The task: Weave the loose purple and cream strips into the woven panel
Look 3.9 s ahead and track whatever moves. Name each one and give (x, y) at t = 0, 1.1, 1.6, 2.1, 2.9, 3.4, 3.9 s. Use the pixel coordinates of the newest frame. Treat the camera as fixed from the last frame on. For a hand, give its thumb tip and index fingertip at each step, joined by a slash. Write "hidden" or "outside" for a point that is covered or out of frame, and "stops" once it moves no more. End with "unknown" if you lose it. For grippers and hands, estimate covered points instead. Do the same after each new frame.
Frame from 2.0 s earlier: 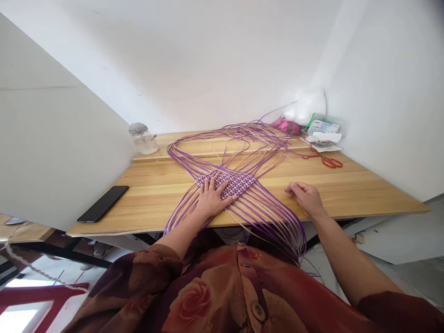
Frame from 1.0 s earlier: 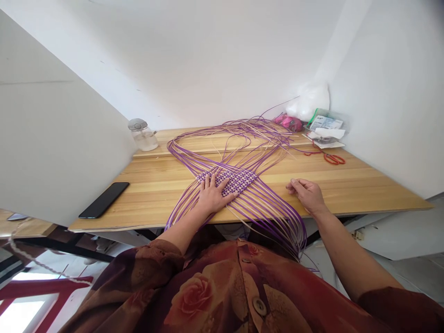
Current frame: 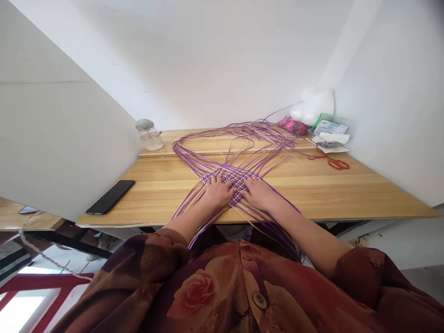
left hand: (236, 188)/(233, 180) (237, 191)/(224, 175) stops
right hand: (241, 190)/(244, 186) (237, 183)/(233, 177) (230, 181)/(230, 174) stops

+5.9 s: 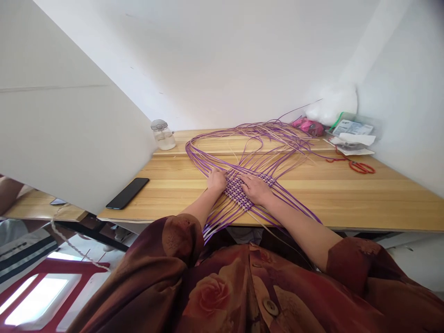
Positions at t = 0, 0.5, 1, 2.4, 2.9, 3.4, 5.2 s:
purple and cream woven panel with loose strips: (239, 189) (238, 189) (239, 188) (238, 193) (238, 192) (240, 193) (247, 194)
left hand: (225, 174)/(227, 173) (224, 175)/(228, 172) (226, 176)/(232, 172) (225, 174)/(225, 175) (228, 174)/(225, 177) (228, 173)/(229, 173) (236, 179)/(241, 180)

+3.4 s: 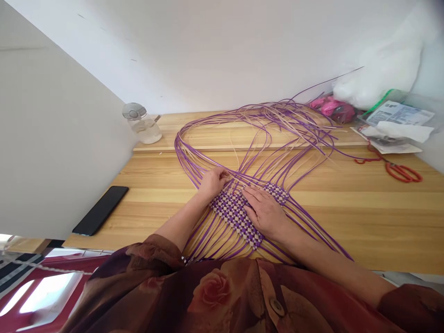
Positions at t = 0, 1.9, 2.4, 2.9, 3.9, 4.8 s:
purple and cream woven panel with loose strips: (241, 207) (250, 209) (249, 200) (250, 212) (251, 213) (244, 211)
left hand: (227, 179)/(228, 177) (237, 188)/(243, 188) (237, 188)/(243, 186) (238, 187)/(243, 185) (238, 198)/(239, 192) (204, 280)/(205, 266)

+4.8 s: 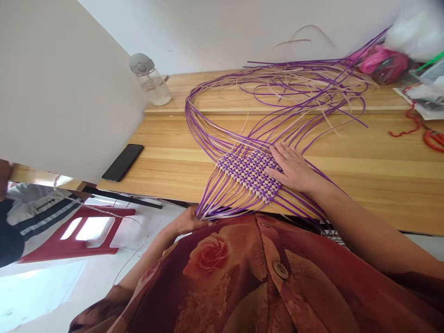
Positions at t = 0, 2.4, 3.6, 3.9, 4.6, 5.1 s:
left hand: (212, 223)/(213, 215) (190, 213)/(196, 217) unknown
right hand: (267, 169)/(272, 147) (254, 193)/(266, 160) (254, 193)/(264, 159) (268, 170)/(266, 156) (270, 160)/(268, 146) (249, 154)/(253, 155)

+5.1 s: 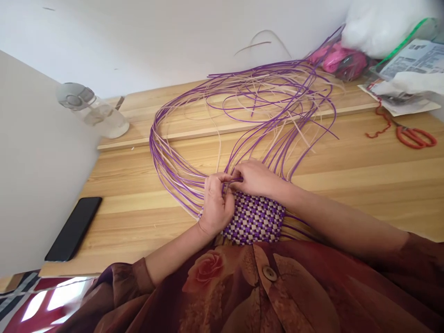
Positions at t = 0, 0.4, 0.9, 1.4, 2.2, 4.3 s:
purple and cream woven panel with loose strips: (247, 215) (249, 213) (245, 214) (247, 208) (250, 205) (247, 210)
left hand: (228, 191)/(231, 179) (231, 190)/(236, 179) (227, 170)/(235, 166) (258, 173)/(260, 170) (262, 173)/(256, 177) (242, 131)/(239, 140)
right hand: (231, 184)/(236, 183) (242, 165)/(240, 164) (241, 155)/(242, 157) (242, 138)/(246, 140) (259, 123)/(262, 125) (340, 5)/(345, 6)

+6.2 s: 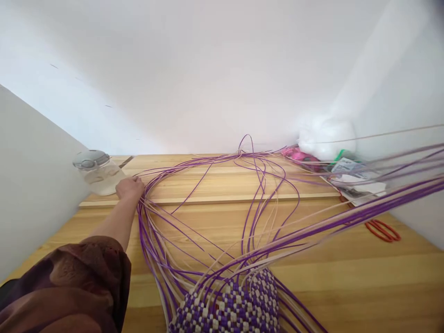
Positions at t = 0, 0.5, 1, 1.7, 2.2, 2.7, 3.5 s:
purple and cream woven panel with loose strips: (232, 307) (234, 318) (241, 320) (234, 309) (231, 303) (228, 308) (238, 332)
left hand: (148, 174)/(147, 186) (148, 194)/(146, 192) (151, 189)/(133, 182) (145, 193)/(141, 189) unknown

